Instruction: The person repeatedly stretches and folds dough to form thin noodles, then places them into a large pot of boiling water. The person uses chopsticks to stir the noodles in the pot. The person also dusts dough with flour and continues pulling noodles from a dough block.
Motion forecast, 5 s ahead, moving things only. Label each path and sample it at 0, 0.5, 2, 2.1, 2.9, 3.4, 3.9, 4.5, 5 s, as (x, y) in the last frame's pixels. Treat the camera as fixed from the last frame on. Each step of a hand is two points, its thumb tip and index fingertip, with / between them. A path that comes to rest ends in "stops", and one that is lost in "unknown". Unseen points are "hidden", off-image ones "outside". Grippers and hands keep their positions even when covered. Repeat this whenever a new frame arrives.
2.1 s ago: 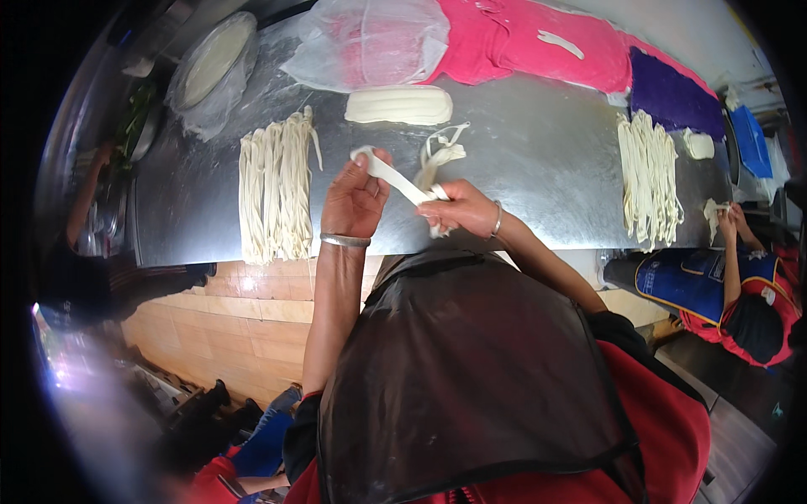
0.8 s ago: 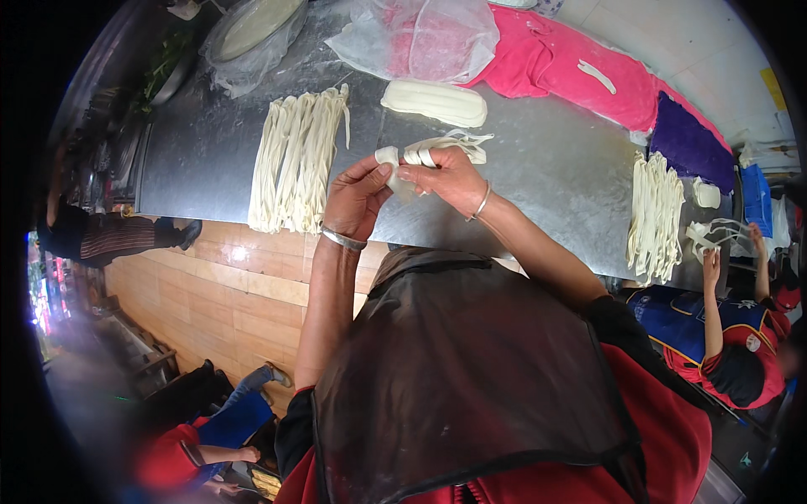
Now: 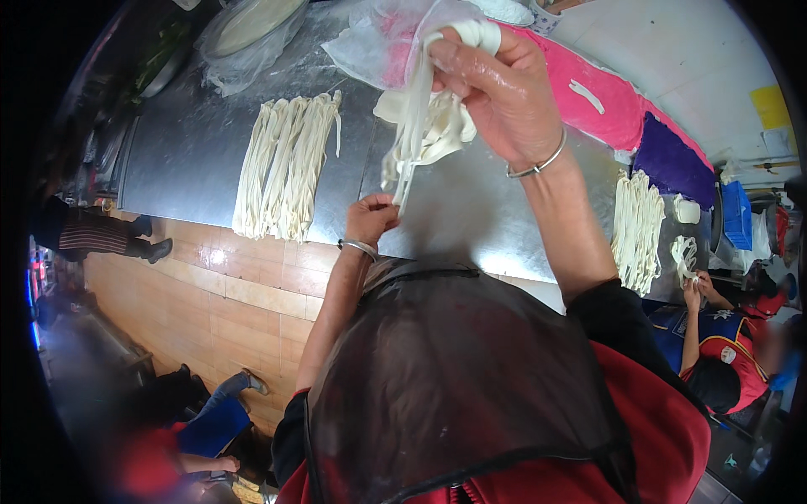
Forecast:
bunch of pulled noodle strands: (416, 107) (401, 95) (115, 116) (114, 121) (221, 169) (245, 171) (239, 158) stops
left hand: (398, 209)/(396, 200) (355, 254)/(365, 251) (178, 183)/(169, 162) (165, 181)/(157, 157) (226, 232)/(230, 227) (246, 249)/(241, 245) (272, 232)/(271, 223) (391, 115)/(378, 107) (416, 122)/(420, 117)
right hand: (446, 54)/(429, 49) (360, 44)/(383, 55) unknown

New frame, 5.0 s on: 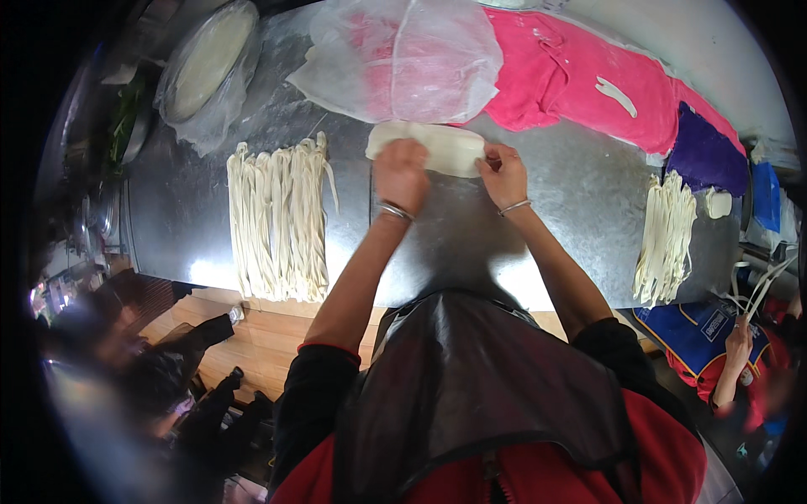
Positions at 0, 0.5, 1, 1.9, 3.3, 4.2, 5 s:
flat piece of white dough: (431, 147) (411, 177) (342, 199) (346, 235) (345, 266) (297, 276) (323, 240)
left hand: (416, 161)/(421, 155) (340, 186)/(358, 148) (251, 233)/(258, 173) (189, 256)/(193, 244) (163, 284)/(169, 276) (137, 283)/(147, 276) (330, 274)/(352, 245)
right hand: (478, 164)/(488, 148) (458, 213)/(455, 207) (444, 181)/(399, 155) (500, 206)/(490, 205) (687, 209)/(681, 203) (519, 218)/(529, 196) (353, 281)/(369, 280)

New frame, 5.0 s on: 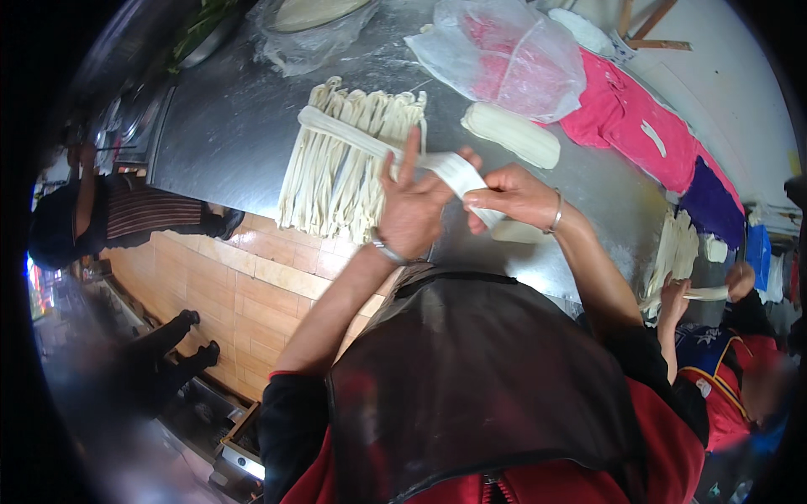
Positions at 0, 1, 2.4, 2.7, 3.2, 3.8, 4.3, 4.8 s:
flat piece of white dough: (435, 164) (434, 120) (413, 53) (462, 212) (461, 252) (331, 222) (232, 204) (187, 151)
left hand: (427, 200)/(473, 171) (282, 41)/outside (184, 142)/(180, 128) (305, 310)/(301, 292) (306, 327)/(297, 321) (205, 289)/(203, 280) (170, 267)/(169, 259) (127, 237)/(123, 229)
right hand: (473, 198)/(476, 208) (449, 232)/(429, 236) (617, 76)/(612, 68) (616, 176)/(618, 181) (589, 169)/(589, 176) (551, 154)/(551, 161) (375, 113)/(379, 119) (354, 39)/(357, 34)

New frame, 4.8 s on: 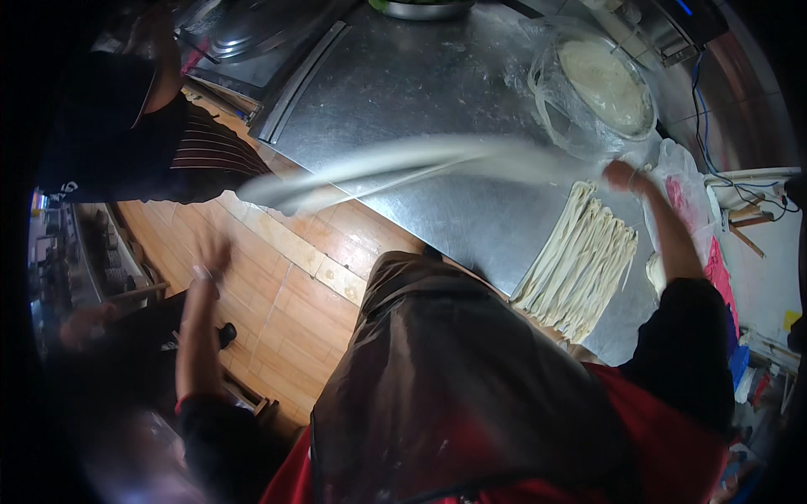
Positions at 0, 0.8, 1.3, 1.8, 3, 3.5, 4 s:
flat piece of white dough: (422, 156) (392, 44) (414, 169) (441, 182) (390, 129) (528, 55) (510, 94)
left hand: (213, 212)/(207, 195) (186, 180)/(189, 180) (172, 219)/(173, 219) (180, 223)/(180, 215) (225, 61)/(201, 22) (494, 4)/outside (514, 196)/(541, 192)
right hand: (624, 159)/(626, 154) (661, 136)/(664, 138) (645, 149)/(640, 146) (635, 183)/(630, 185) (498, 104)/(495, 79) unknown

